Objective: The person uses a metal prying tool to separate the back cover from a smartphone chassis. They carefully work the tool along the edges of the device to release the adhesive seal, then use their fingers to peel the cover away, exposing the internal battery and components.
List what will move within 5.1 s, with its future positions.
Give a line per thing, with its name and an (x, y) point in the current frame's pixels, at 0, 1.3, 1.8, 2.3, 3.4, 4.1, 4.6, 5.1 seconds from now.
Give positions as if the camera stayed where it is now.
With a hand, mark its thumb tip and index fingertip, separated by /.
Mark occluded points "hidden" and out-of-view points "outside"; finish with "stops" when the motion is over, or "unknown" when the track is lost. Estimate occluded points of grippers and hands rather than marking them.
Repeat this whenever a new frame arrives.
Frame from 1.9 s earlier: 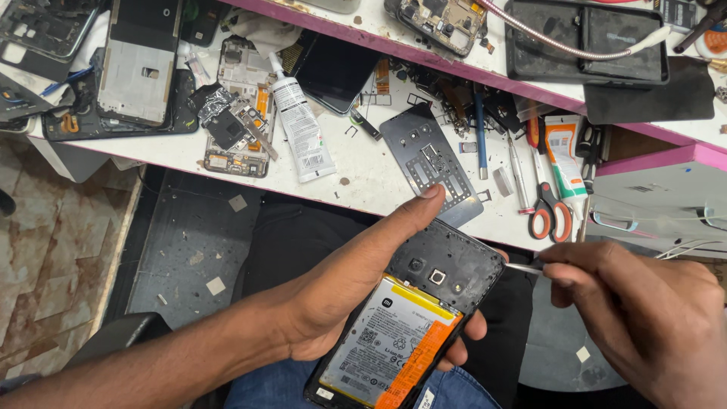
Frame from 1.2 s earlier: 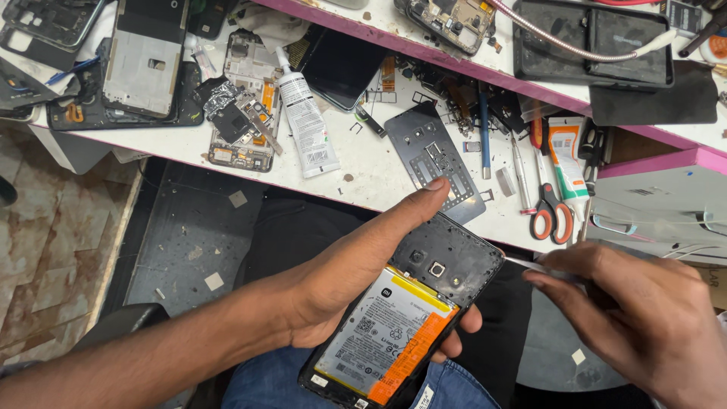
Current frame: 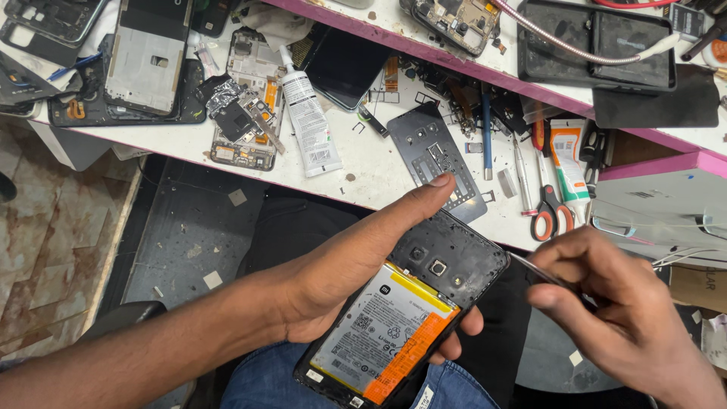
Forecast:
black smartphone with exposed battery: (401, 310) (386, 309) (381, 309) stops
thin metal prying tool: (550, 278) (530, 276) (507, 273) (512, 274) (511, 266) (507, 267) (508, 265) (512, 261)
left hand: (435, 177)/(490, 275) (435, 183)/(462, 276) (436, 191)/(453, 277) (433, 185)/(459, 266) (427, 178)/(463, 257) (431, 181)/(454, 261) (421, 172)/(459, 248) (418, 170)/(459, 252)
right hand: (544, 285)/(541, 271) (529, 293)/(526, 270) (537, 307)/(511, 265) (522, 293)/(539, 283) (531, 295)/(501, 255) (531, 298)/(494, 256) (519, 295)/(495, 252) (520, 287)/(509, 251)

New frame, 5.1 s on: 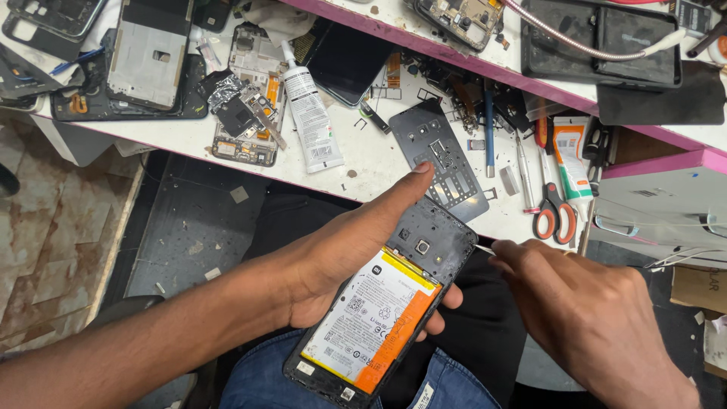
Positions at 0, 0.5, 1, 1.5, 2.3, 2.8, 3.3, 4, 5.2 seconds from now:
left hand: (419, 167)/(459, 250) (418, 163)/(459, 252) (416, 162)/(462, 250) (415, 159)/(461, 252) (418, 159)/(464, 254) (418, 156)/(463, 253) (416, 155)/(467, 250) (415, 155)/(468, 249) (409, 153)/(467, 243)
right hand: (520, 287)/(510, 251) (508, 276)/(513, 254) (509, 271)/(517, 247) (507, 275)/(507, 242) (518, 269)/(521, 247) (515, 270)/(518, 245) (515, 277)/(517, 248) (510, 280)/(527, 260) (507, 275)/(519, 248)

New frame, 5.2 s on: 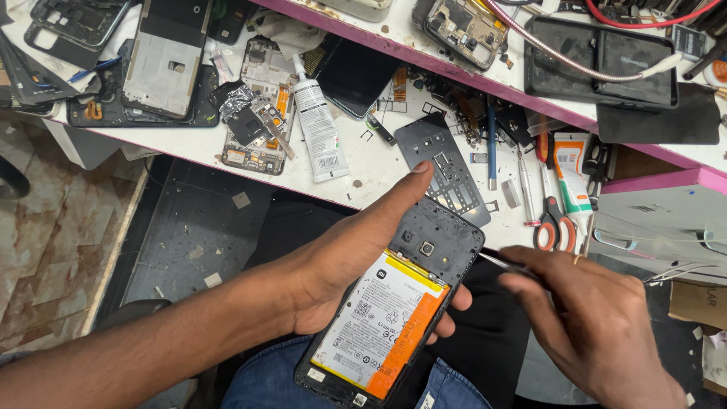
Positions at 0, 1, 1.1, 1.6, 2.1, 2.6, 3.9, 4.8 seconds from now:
black smartphone with exposed battery: (390, 306) (395, 314) (397, 313) (395, 311) (376, 308) (371, 305) stops
thin metal prying tool: (519, 270) (528, 277) (528, 274) (525, 270) (508, 262) (502, 260) (496, 263) (499, 271)
left hand: (418, 164)/(472, 251) (416, 166)/(471, 256) (418, 162)/(476, 256) (415, 160)/(473, 248) (390, 160)/(454, 247) (383, 155)/(452, 244) (376, 155)/(447, 244) (375, 156)/(447, 244)
right hand: (510, 283)/(521, 257) (506, 283)/(523, 261) (511, 286)/(525, 270) (510, 276)/(518, 261) (503, 271)/(507, 253) (501, 266)/(502, 249) (492, 276)/(501, 261) (486, 281)/(496, 254)

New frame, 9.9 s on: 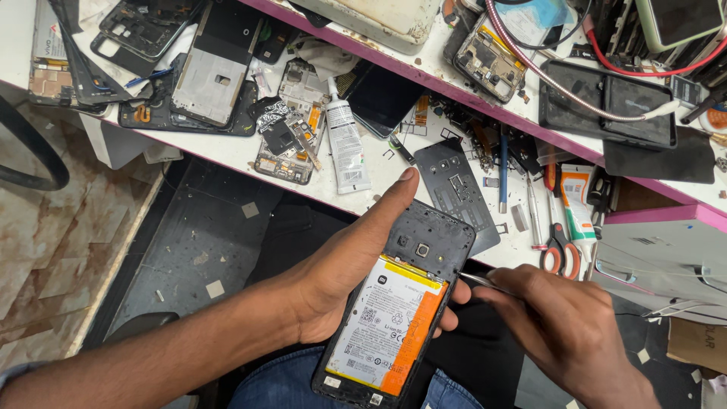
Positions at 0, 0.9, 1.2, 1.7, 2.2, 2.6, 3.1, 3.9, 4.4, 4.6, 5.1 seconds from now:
thin metal prying tool: (502, 290) (503, 295) (504, 285) (503, 291) (530, 288) (592, 259) (592, 260) (568, 252) (549, 283) (546, 273) (541, 270)
left hand: (402, 172)/(462, 252) (405, 172)/(466, 255) (406, 172)/(467, 253) (403, 168)/(460, 250) (401, 170)/(458, 251) (401, 173)/(454, 258) (402, 182)/(454, 264) (412, 183)/(456, 265) (425, 186)/(466, 265) stops
right hand: (488, 299)/(500, 277) (487, 301)/(499, 274) (492, 293)/(496, 271) (496, 299)/(486, 264) (542, 266)/(535, 259) (614, 225)/(610, 224) (593, 212)/(587, 214) (542, 234)/(537, 225) (542, 245)/(532, 247) (548, 242)/(538, 246) (550, 237)/(532, 246)

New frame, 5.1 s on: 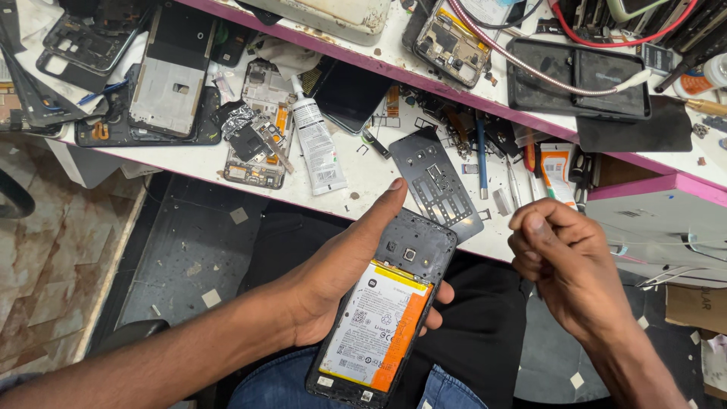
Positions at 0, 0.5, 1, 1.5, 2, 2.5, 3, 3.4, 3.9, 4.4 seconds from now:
black smartphone with exposed battery: (383, 309) (385, 311) (385, 314) (384, 316) (393, 308) (404, 305) (415, 294) (416, 292) (420, 296) (421, 299)
thin metal prying tool: (526, 252) (516, 251) (521, 256) (513, 254) (509, 251) (485, 276) (477, 289) (476, 286) stops
left hand: (396, 182)/(447, 254) (397, 184)/(449, 256) (399, 185)/(452, 257) (410, 194)/(456, 260) (472, 281)/(464, 290) (483, 330)/(478, 306) (459, 371)/(416, 314) (457, 369)/(411, 312) (471, 382)/(420, 315) (459, 384)/(411, 315)
right hand: (533, 218)/(516, 229) (517, 223)/(511, 233) (526, 223)/(518, 232) (520, 226)/(496, 232) (501, 251)/(496, 245) (502, 279)/(502, 279) (498, 295)/(510, 311) (496, 292)/(510, 308) (486, 297)/(531, 304) (482, 297)/(511, 293)

